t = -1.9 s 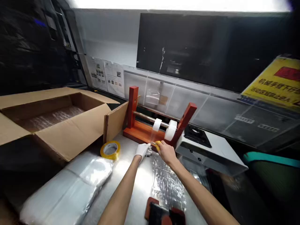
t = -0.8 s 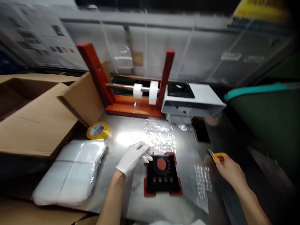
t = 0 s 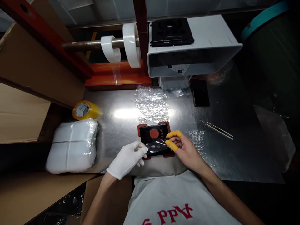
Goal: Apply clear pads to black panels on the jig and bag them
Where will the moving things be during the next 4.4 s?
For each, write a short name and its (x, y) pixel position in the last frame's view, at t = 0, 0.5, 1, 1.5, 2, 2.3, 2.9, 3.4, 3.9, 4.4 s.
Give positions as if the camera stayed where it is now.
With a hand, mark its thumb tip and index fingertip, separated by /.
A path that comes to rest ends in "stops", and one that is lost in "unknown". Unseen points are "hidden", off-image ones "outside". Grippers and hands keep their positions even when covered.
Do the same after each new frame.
left hand: (148, 147)/(146, 152) (145, 147)/(141, 153) (144, 146)/(139, 146) (150, 146)/(139, 147) (150, 147)/(144, 144) (153, 150)/(145, 147) (154, 149)/(149, 142) (157, 148)/(152, 142) (155, 148)/(148, 141) (152, 149)/(142, 147)
right hand: (168, 141)/(167, 138) (167, 147)/(165, 142) (171, 145)/(174, 142) (167, 146)/(173, 146) (169, 147)/(171, 143) (166, 146)/(172, 145) (169, 148)/(173, 145) (161, 146)/(169, 142) (161, 145)/(168, 140) (165, 147)/(173, 145)

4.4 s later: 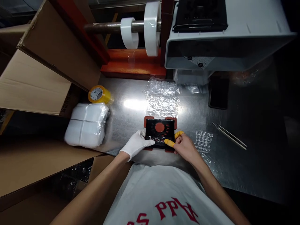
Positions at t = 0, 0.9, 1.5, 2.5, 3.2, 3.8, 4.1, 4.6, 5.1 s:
black plastic panel with round hole: (160, 133) (167, 119) (168, 116) (168, 117) (168, 117) (161, 133) stops
clear protective film strip: (159, 141) (169, 129) (174, 126) (176, 127) (175, 127) (160, 140) stops
left hand: (156, 142)/(146, 137) (145, 111)/(152, 117) (152, 112)/(157, 112) (152, 116)/(154, 109) (150, 116)/(154, 111) (152, 126)/(146, 138) (150, 127)/(144, 139) (147, 127)/(143, 135) (154, 138)/(144, 136)
right hand: (169, 142)/(177, 142) (189, 138)/(174, 140) (171, 135)/(172, 140) (169, 138)/(171, 141) (170, 138)/(167, 141) (174, 138)/(177, 137) (171, 136)/(175, 136) (173, 136)/(175, 136) (169, 140)/(175, 138)

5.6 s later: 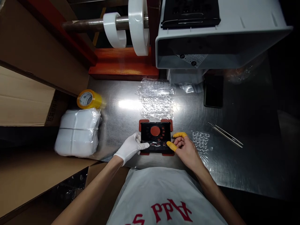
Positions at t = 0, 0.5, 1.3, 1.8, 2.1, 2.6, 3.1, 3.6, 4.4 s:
left hand: (150, 145)/(139, 143) (148, 144)/(141, 139) (149, 144)/(150, 143) (149, 148)/(149, 150) (146, 145)/(147, 145) (145, 143)/(146, 139) (145, 143)/(146, 140) (141, 148)/(144, 139) (148, 144)/(141, 144)
right hand: (169, 143)/(173, 138) (165, 148)/(165, 141) (167, 150)/(165, 148) (168, 152)/(165, 147) (169, 150)/(168, 145) (167, 145)/(168, 140) (167, 146)/(168, 141) (172, 154)/(170, 142) (165, 145)/(171, 142)

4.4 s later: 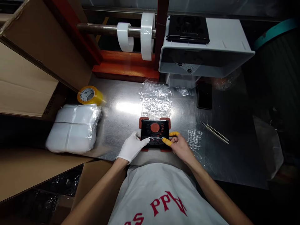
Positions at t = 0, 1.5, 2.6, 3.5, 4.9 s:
black plastic panel with round hole: (155, 133) (155, 133) (155, 133) (155, 133) (162, 132)
left hand: (148, 138)/(141, 139) (149, 139)/(143, 138) (155, 138)/(143, 133) (149, 140)/(139, 136) (145, 126)/(151, 127)
right hand: (164, 139)/(169, 138) (164, 141)/(170, 139) (160, 141)/(169, 138) (162, 140)/(169, 137) (179, 154)/(173, 132)

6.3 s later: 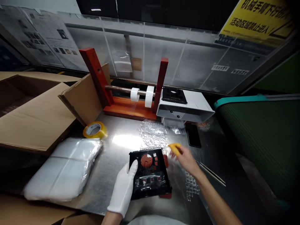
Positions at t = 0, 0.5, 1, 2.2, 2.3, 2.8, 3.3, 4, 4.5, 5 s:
black plastic panel with round hole: (149, 173) (132, 175) (136, 172) (173, 203) (168, 201) (160, 205) (157, 201) (147, 199) (150, 209) (149, 208)
clear protective film strip: (150, 182) (132, 187) (136, 183) (159, 210) (156, 209) (147, 217) (150, 215) (144, 213) (150, 216) (148, 212)
clear plastic bag: hidden (174, 126) (179, 127) (173, 181) (169, 178) (157, 164) (156, 176) (149, 173) (149, 169) (164, 170)
left hand: (138, 161)/(141, 159) (112, 169)/(120, 170) (118, 165)/(125, 171) (160, 161)/(157, 173) (154, 163)/(151, 174) (151, 165)/(148, 159) (146, 168)/(149, 168) (139, 175)/(136, 165) (141, 178)/(144, 165) (147, 170)/(146, 164)
right hand: (173, 149)/(170, 149) (179, 130)/(180, 131) (189, 132)/(190, 130) unknown

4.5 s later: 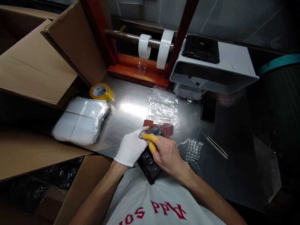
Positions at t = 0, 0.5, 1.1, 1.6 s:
black plastic panel with round hole: (151, 161) (151, 161) (151, 136) (167, 133)
clear protective film strip: (151, 166) (150, 163) (147, 146) (162, 137)
clear plastic bag: (154, 133) (170, 135) (150, 134) (165, 128)
left hand: (145, 139)/(149, 129) (152, 134)/(151, 128) (135, 123)/(137, 119) (153, 120)/(153, 117)
right hand: (153, 143)/(145, 136) (155, 148)/(148, 143) (163, 157)/(162, 156) (174, 138)/(161, 144)

